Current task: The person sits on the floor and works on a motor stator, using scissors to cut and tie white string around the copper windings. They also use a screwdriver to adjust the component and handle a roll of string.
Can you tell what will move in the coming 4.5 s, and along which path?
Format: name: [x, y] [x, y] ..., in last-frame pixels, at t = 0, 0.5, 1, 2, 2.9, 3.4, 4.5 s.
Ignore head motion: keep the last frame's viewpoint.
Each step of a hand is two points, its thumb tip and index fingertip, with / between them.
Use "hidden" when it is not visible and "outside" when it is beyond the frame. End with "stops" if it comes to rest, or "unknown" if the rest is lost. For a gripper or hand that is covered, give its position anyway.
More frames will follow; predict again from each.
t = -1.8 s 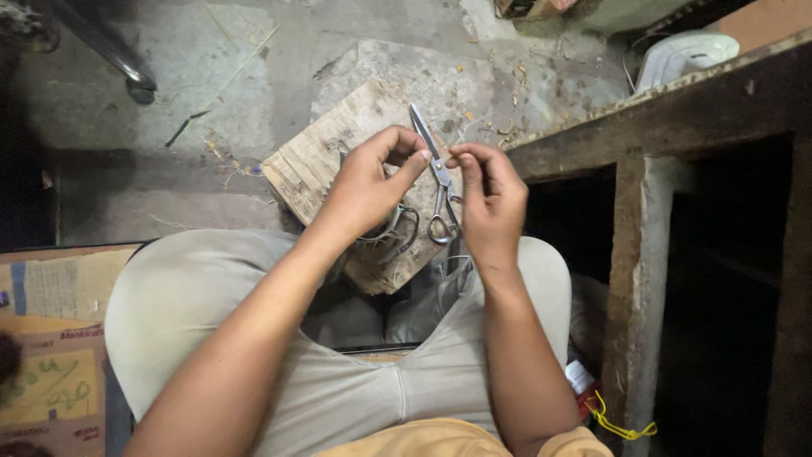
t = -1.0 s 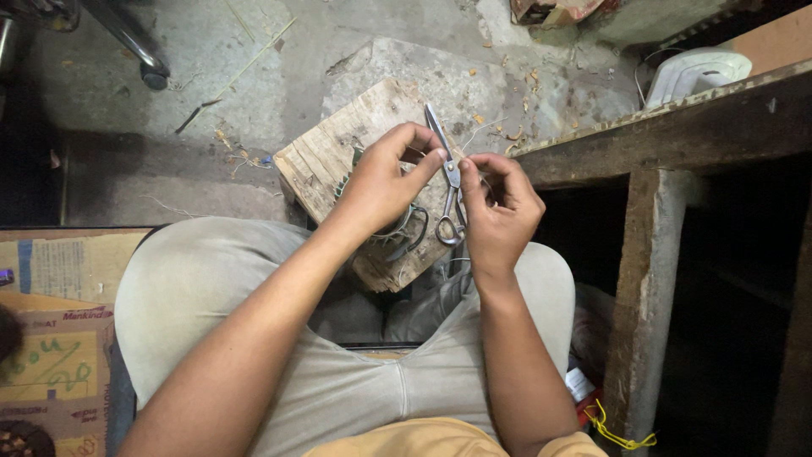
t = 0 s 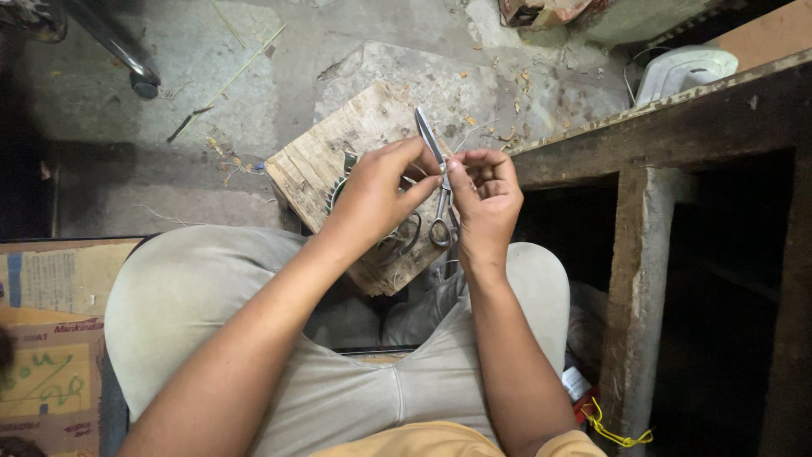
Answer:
thin white string: [452, 190] [450, 192] [452, 185] [439, 187] [437, 176] [438, 180] [461, 176]
left hand: [438, 181]/[427, 170] [431, 177]/[430, 163] [443, 172]/[440, 164] [425, 172]/[418, 169] [429, 177]/[426, 174] stops
right hand: [454, 165]/[470, 154] [453, 162]/[466, 147] [456, 163]/[471, 149] [448, 183]/[451, 178] [437, 179]/[441, 161] [444, 182]/[439, 178] [446, 173]/[456, 175]

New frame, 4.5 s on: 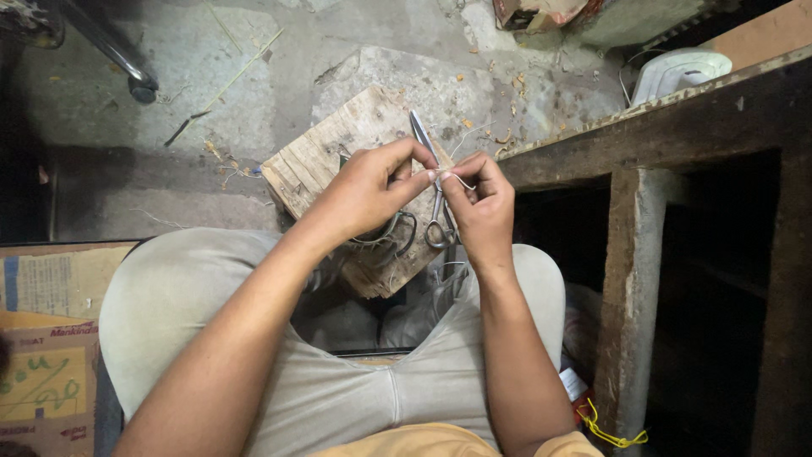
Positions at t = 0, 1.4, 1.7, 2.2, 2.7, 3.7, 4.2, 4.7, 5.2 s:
thin white string: [458, 179] [456, 192] [454, 190] [447, 201] [450, 192] [380, 206] [385, 193] [379, 196] [367, 203]
left hand: [429, 179]/[426, 170] [433, 172]/[435, 163] [429, 177]/[431, 164] [412, 142]/[409, 148] [417, 152]/[414, 150] [371, 204]/[373, 192] [373, 187]/[368, 173] [369, 182]/[364, 170] [352, 176]/[361, 174]
right hand: [444, 177]/[453, 178] [440, 180]/[454, 183] [439, 180]/[451, 181] [429, 187]/[440, 187] [439, 187]/[451, 194] [384, 217]/[388, 207] [391, 207]/[398, 198] [387, 207]/[391, 202] [387, 217]/[392, 213]

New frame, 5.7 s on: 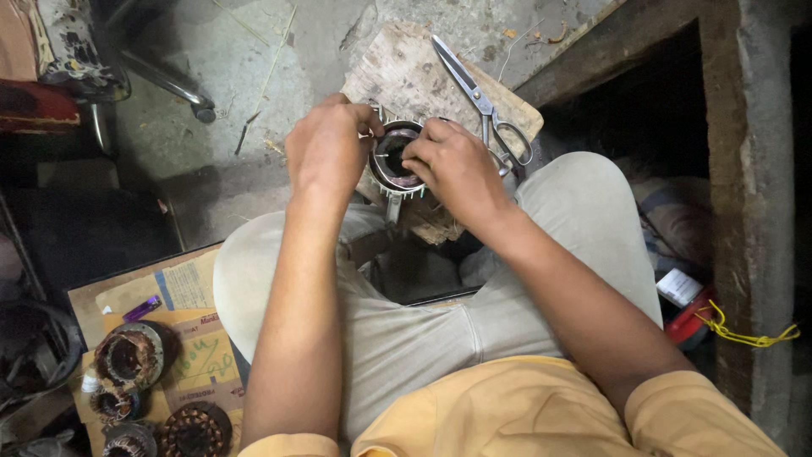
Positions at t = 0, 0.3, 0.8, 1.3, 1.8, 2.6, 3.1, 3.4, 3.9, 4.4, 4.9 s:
thin white string: [384, 155] [385, 152] [403, 138] [407, 138] [390, 155] stops
left hand: [365, 145]/[376, 132] [371, 144]/[378, 134] [397, 139]/[379, 131] [395, 141]/[377, 128] [365, 133]/[372, 127] [367, 139]/[381, 136] [369, 139]/[381, 138] [369, 140]/[382, 138] [370, 139]/[380, 139] [368, 141]/[381, 139] [359, 143]/[372, 127]
right hand: [406, 166]/[409, 156] [405, 160]/[410, 151] [412, 149]/[423, 142] [414, 147]/[419, 145] [413, 162]/[419, 156] [406, 161]/[412, 156] [407, 153]/[416, 145] [409, 160]/[418, 153] [408, 151]/[414, 145] [407, 150]/[412, 144] [398, 165]/[404, 158]

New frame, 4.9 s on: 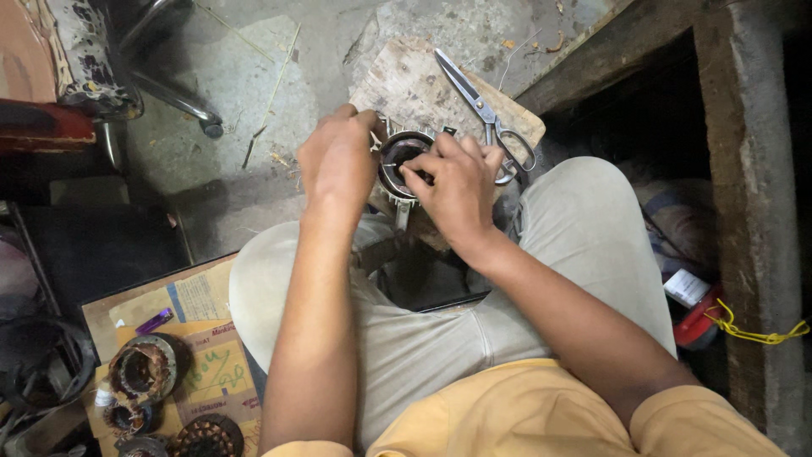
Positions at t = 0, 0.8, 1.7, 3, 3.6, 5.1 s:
left hand: [365, 153]/[376, 138] [368, 161]/[368, 141] [366, 155]/[370, 140] [356, 149]/[366, 142] [360, 145]/[368, 142] [369, 156]/[377, 158]
right hand: [403, 174]/[408, 167] [396, 167]/[403, 167] [412, 165]/[410, 170] [408, 176]/[406, 171] [400, 166]/[400, 164] [406, 158]/[405, 155]

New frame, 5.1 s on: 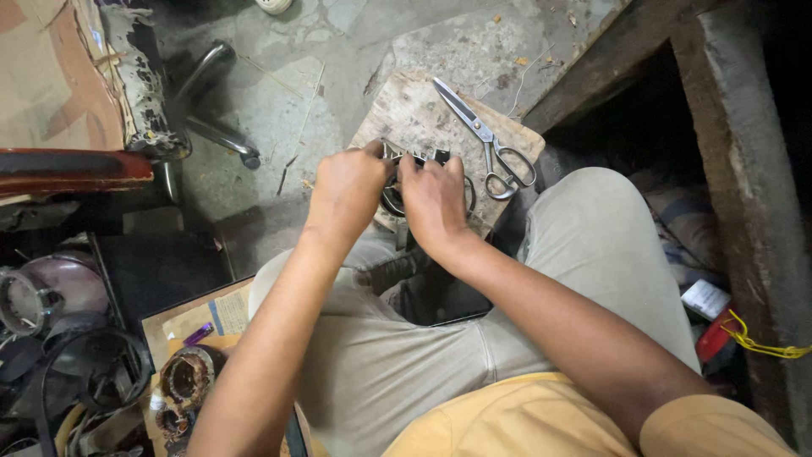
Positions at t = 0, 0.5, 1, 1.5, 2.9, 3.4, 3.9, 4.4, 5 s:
thin white string: hidden hidden hidden [392, 189] [393, 190] [393, 189] [396, 188] [418, 189] [408, 189]
left hand: [372, 175]/[380, 177] [379, 184]/[376, 177] [379, 190]/[375, 171] [382, 183]/[379, 164] [381, 170]/[384, 166] [383, 174]/[383, 170] [386, 166]/[383, 166] [362, 172]/[374, 156] [366, 161]/[372, 151]
right hand: [408, 175]/[407, 172] [408, 182]/[404, 165] [405, 195]/[413, 169] [410, 193]/[414, 189] [420, 189]/[407, 181] [406, 187]/[405, 182] [406, 188]/[410, 185] [424, 193]/[420, 182] [414, 190]/[412, 182]

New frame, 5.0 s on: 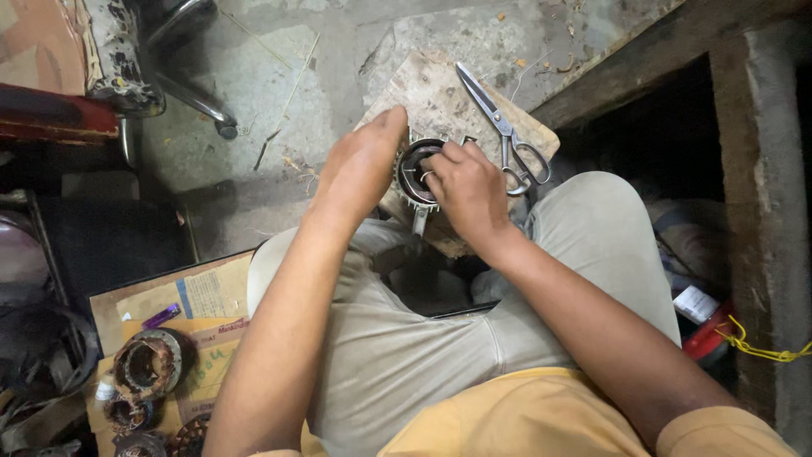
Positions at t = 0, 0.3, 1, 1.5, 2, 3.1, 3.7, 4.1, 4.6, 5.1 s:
left hand: [384, 141]/[392, 131] [378, 137]/[391, 120] [408, 159]/[401, 144] [396, 157]/[410, 144] [397, 145]/[400, 136] [408, 156]/[404, 148] [388, 148]/[395, 135] [398, 143]/[389, 134] [404, 150]/[397, 137] [394, 149]/[396, 140]

